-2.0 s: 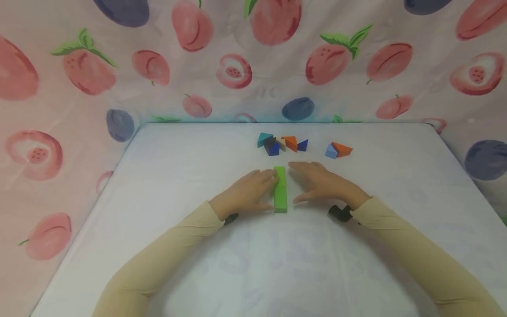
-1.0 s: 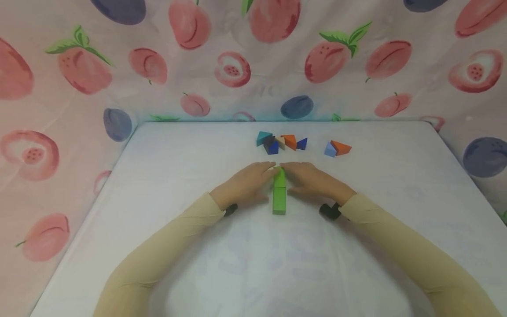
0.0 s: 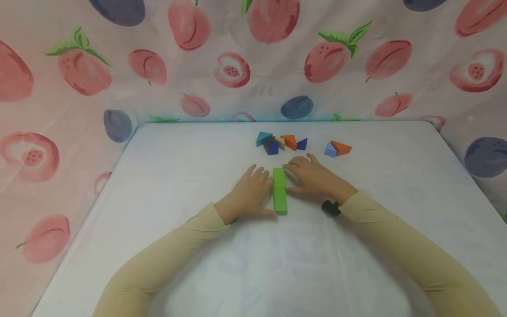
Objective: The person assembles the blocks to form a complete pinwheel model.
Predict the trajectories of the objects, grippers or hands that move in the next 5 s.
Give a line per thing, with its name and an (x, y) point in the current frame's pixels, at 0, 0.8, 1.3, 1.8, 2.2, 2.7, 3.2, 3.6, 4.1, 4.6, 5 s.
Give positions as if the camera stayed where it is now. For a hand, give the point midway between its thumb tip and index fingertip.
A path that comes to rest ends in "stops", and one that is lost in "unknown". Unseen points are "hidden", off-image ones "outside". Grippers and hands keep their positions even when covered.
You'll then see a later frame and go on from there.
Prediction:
light blue triangular block: (330, 151) (330, 151) (330, 151) (330, 151) (330, 151) (329, 149) (322, 149) (307, 154) (302, 160) (283, 163) (278, 164)
right hand: (286, 179) (286, 179) (290, 176) (321, 159) (335, 149) (329, 149) (321, 151) (305, 157) (303, 159) (284, 163) (281, 163)

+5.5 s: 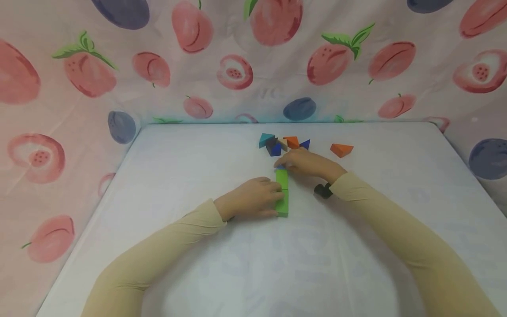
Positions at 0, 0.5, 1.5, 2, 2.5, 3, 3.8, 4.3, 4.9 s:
orange triangular block: (341, 150) (341, 150) (341, 150) (341, 150) (341, 150) (341, 150) (314, 163) (293, 167) (288, 167)
right hand: (282, 168) (283, 169) (283, 171) (282, 172) (300, 157) (344, 150) (316, 165) (297, 169) (289, 171)

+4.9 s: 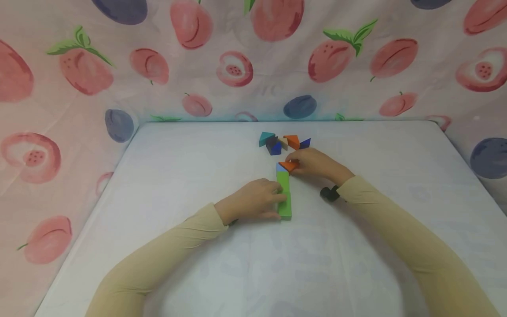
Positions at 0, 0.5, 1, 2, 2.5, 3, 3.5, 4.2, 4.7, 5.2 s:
dark blue triangular block: (306, 144) (306, 144) (306, 144) (306, 144) (306, 144) (306, 144) (302, 146) (284, 150) (280, 152) (291, 149)
orange triangular block: (293, 141) (293, 141) (293, 141) (293, 141) (293, 141) (293, 141) (293, 141) (285, 134) stops
right hand: (290, 170) (289, 170) (284, 168) (284, 170) (284, 168) (309, 141) (302, 150) (284, 152) (281, 150) (299, 148)

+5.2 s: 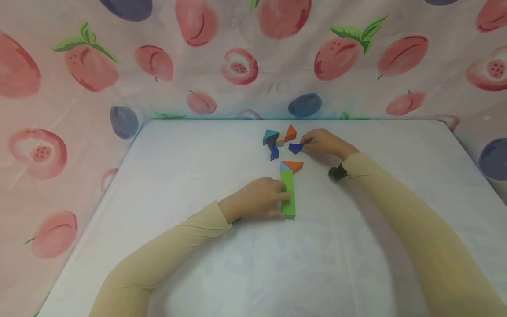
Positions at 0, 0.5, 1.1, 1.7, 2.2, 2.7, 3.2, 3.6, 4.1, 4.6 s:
dark blue triangular block: (295, 148) (294, 148) (288, 155) stops
right hand: (303, 147) (298, 146) (292, 154) (288, 155) (291, 157) (290, 158) (289, 150) (277, 153) (294, 127) (295, 137)

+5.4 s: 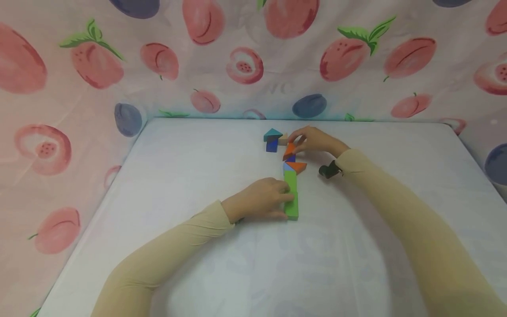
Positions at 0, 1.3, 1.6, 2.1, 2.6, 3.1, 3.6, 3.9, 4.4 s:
right hand: (291, 148) (287, 153) (287, 153) (287, 153) (288, 154) (291, 147) (286, 137) (287, 139) (295, 137)

